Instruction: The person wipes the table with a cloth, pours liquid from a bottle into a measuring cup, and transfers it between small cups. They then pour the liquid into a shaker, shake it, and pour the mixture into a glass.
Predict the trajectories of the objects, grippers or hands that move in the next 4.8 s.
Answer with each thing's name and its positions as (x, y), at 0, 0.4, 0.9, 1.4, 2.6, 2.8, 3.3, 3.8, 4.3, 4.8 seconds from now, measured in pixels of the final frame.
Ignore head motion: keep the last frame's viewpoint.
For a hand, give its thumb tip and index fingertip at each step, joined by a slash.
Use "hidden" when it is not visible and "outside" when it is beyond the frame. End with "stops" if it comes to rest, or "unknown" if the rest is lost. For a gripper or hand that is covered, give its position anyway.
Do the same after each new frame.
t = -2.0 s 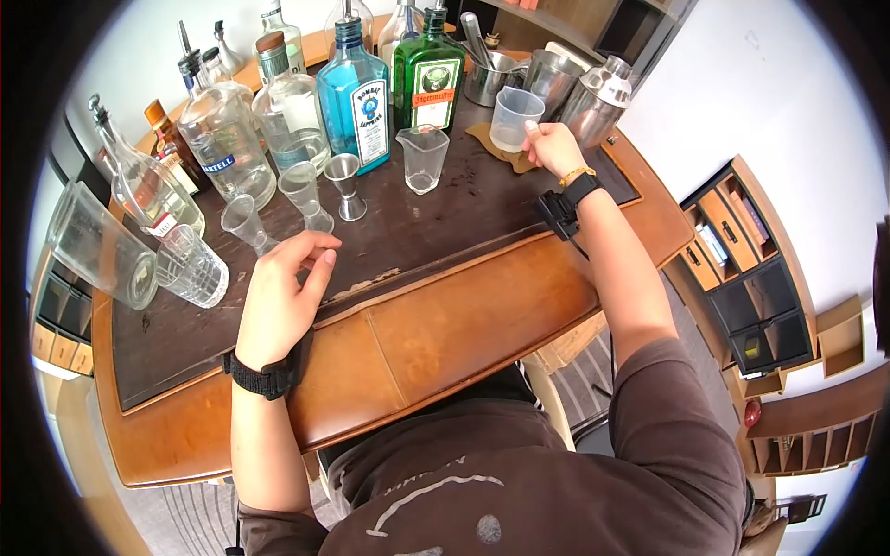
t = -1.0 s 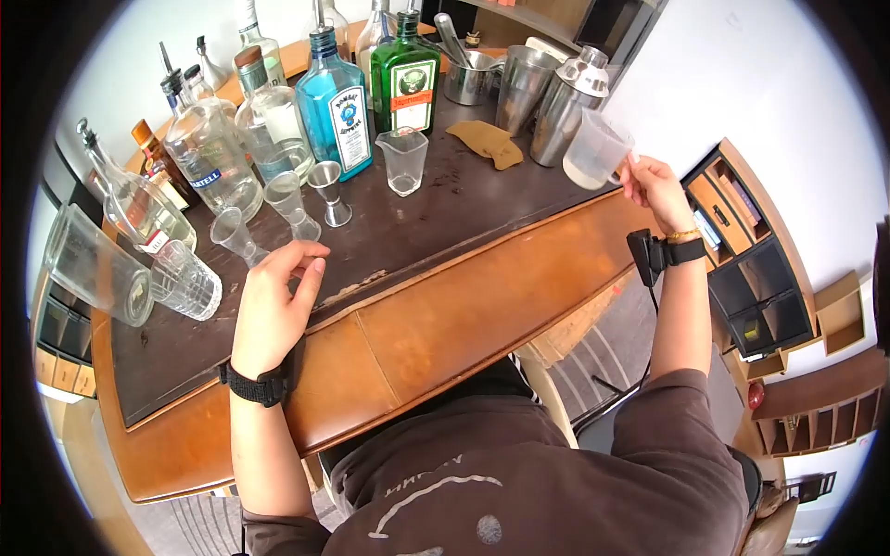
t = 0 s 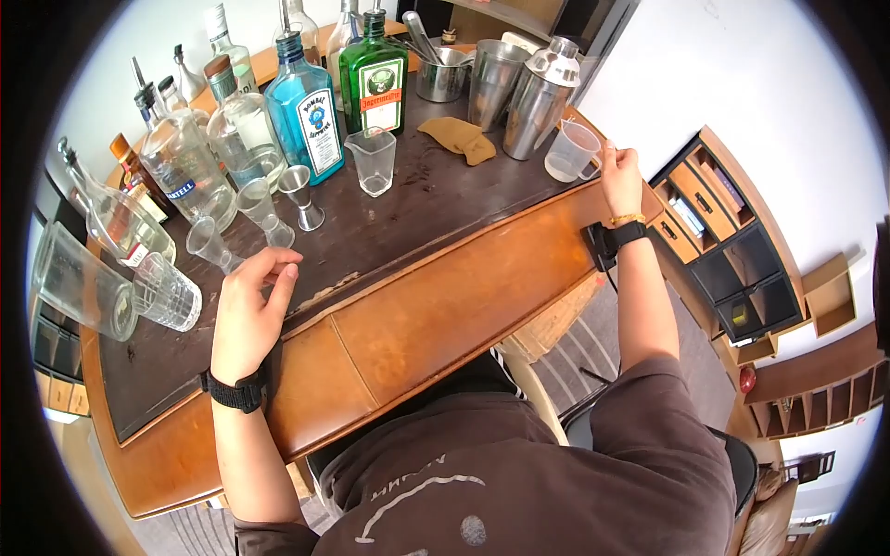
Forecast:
brown cloth: (459, 138) (451, 135) (436, 142) (415, 177) (425, 176) (425, 176) (420, 181) (403, 221) (424, 208) (413, 208)
right hand: (609, 140)/(610, 164) (472, 141)/(472, 127) (454, 156)/(448, 139) (424, 184)/(420, 172) (443, 143)/(436, 141) (437, 147)/(425, 143) (423, 167)/(408, 159) (411, 231)/(401, 203) (439, 213)/(426, 199) (422, 216)/(407, 204)

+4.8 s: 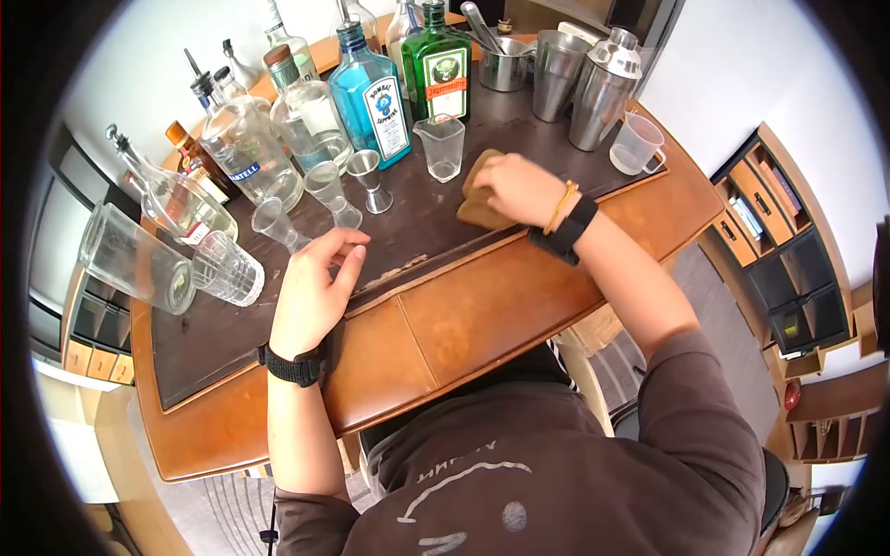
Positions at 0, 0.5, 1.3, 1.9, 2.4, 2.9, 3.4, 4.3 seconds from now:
brown cloth: (481, 195) (521, 171) (526, 189) (314, 303) (584, 176) (329, 377) (470, 224) (565, 169)
right hand: (491, 203)/(476, 190) (541, 181)/(535, 179) (556, 206)/(539, 196) (338, 339)/(327, 334) (590, 182)/(585, 179) (331, 349)/(322, 361) (523, 190)/(521, 192) (545, 197)/(555, 167)

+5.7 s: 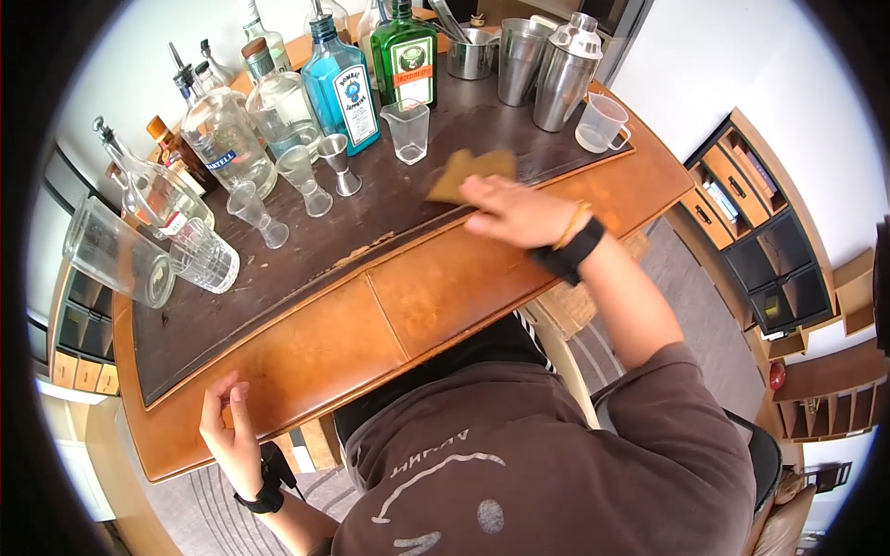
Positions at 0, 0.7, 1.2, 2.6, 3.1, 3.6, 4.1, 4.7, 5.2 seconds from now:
brown cloth: (470, 175) (462, 146) (469, 116) (610, 188) (664, 181) (668, 183) (713, 178) (722, 189) (677, 103)
left hand: (233, 388)/(232, 377) (236, 393)/(235, 384) (246, 371)/(246, 362) (237, 364)/(238, 355) (235, 367)/(237, 355) (264, 348)/(261, 339) (266, 347)/(263, 338) (269, 346)/(267, 336) (250, 355)/(251, 342)
right hand: (470, 226)/(467, 188) (458, 187)/(449, 159) (457, 139)/(458, 123) (623, 198)/(629, 205) (671, 171)/(682, 169) (676, 186)/(683, 184) (740, 163)/(742, 163) (743, 150)/(742, 147) (713, 93)/(712, 92)

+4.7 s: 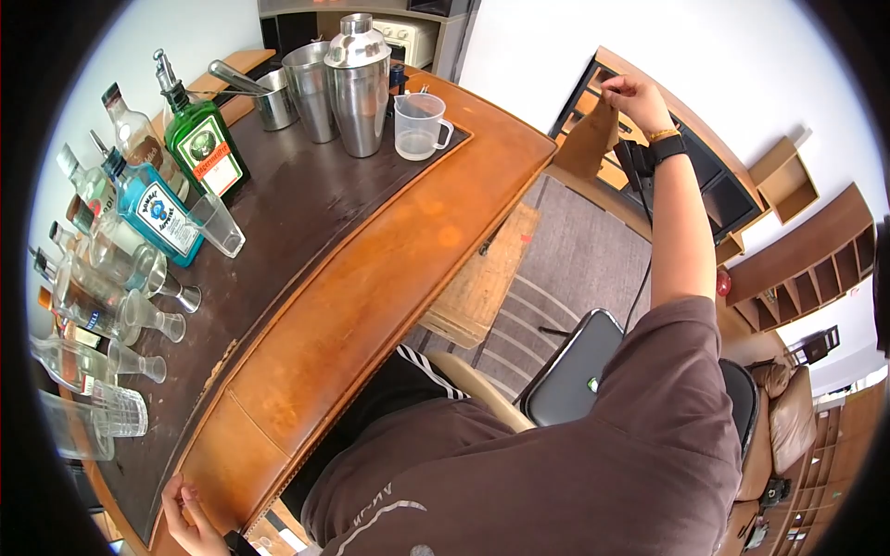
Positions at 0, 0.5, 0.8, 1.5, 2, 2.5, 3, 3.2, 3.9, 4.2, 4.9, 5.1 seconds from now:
clear plastic measuring cup with handle: (417, 126) (417, 126) (417, 126) (417, 126) (417, 126) (429, 122) (325, 150) (266, 168) (235, 172) (235, 168) (229, 160) (227, 159)
brown cloth: (588, 142) (504, 67) (500, 139) (500, 147) (474, 162) stops
left hand: (182, 487)/(180, 476) (180, 491)/(177, 479) (182, 484)/(179, 474) (181, 478)/(179, 467) (180, 493)/(178, 483) (182, 517)/(181, 509) (185, 515)/(184, 506) (188, 525)/(186, 518) (191, 528)/(189, 522) (192, 530)/(189, 523) (195, 522)/(191, 514) (193, 521)/(189, 514)
right hand: (604, 91)/(602, 87) (545, 39)/(546, 37) (568, 123)/(559, 118) (508, 193)/(507, 178) (458, 141)/(465, 127) (459, 125)/(459, 136) (359, 119)/(358, 133) (289, 133)/(291, 148) (229, 145)/(240, 147) (216, 144)/(233, 138) (203, 142)/(221, 132) (197, 142)/(212, 134)

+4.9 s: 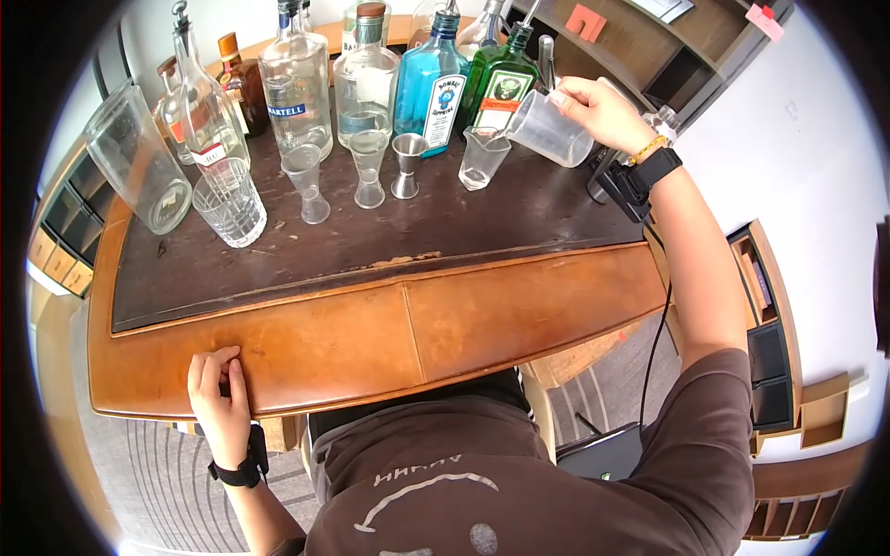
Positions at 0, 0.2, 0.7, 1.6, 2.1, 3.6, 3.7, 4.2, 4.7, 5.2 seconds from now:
clear plastic measuring cup with handle: (551, 129) (551, 127) (549, 122) (547, 143) (541, 164) stops
small clear square measuring cup: (483, 158) (483, 158) (483, 158) (483, 158) (483, 158) (479, 154) (479, 154) (466, 123) (450, 129) (448, 128)
left hand: (229, 365)/(232, 355) (229, 364)/(232, 354) (229, 366)/(231, 358) (229, 365)/(232, 357) (228, 363)/(232, 357) (228, 365)/(230, 361) (229, 364)/(230, 359) (340, 275)/(343, 259) (330, 220)/(338, 209) (335, 220)/(342, 211)
right hand: (552, 100)/(561, 106) (549, 96)/(554, 100) (541, 88)/(554, 96) (579, 126)/(580, 149) (566, 171)/(558, 185) (462, 162)/(493, 145) (462, 159)/(492, 145) (451, 130)/(482, 92) (437, 146)/(468, 106) (438, 147)/(459, 104)

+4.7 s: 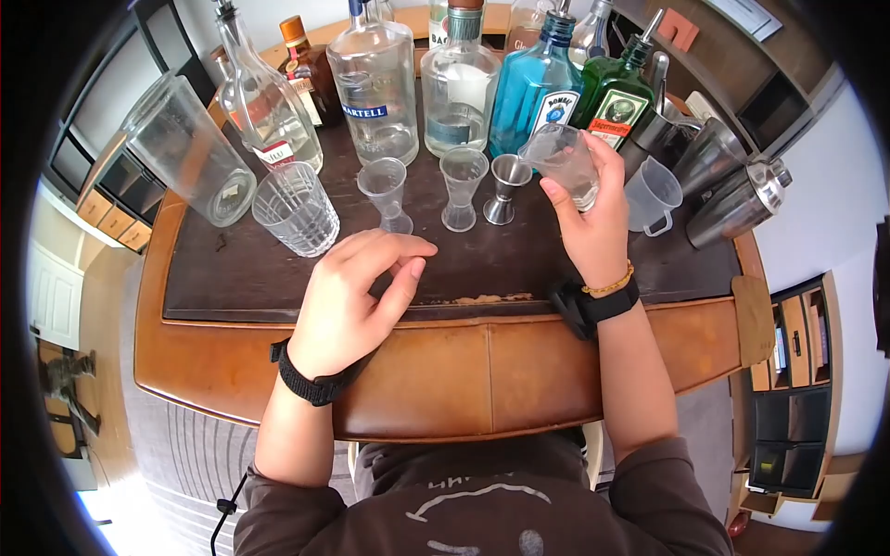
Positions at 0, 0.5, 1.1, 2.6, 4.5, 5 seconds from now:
right hand: (544, 181)/(584, 137) (546, 181)/(575, 134) (550, 183)/(569, 137) stops

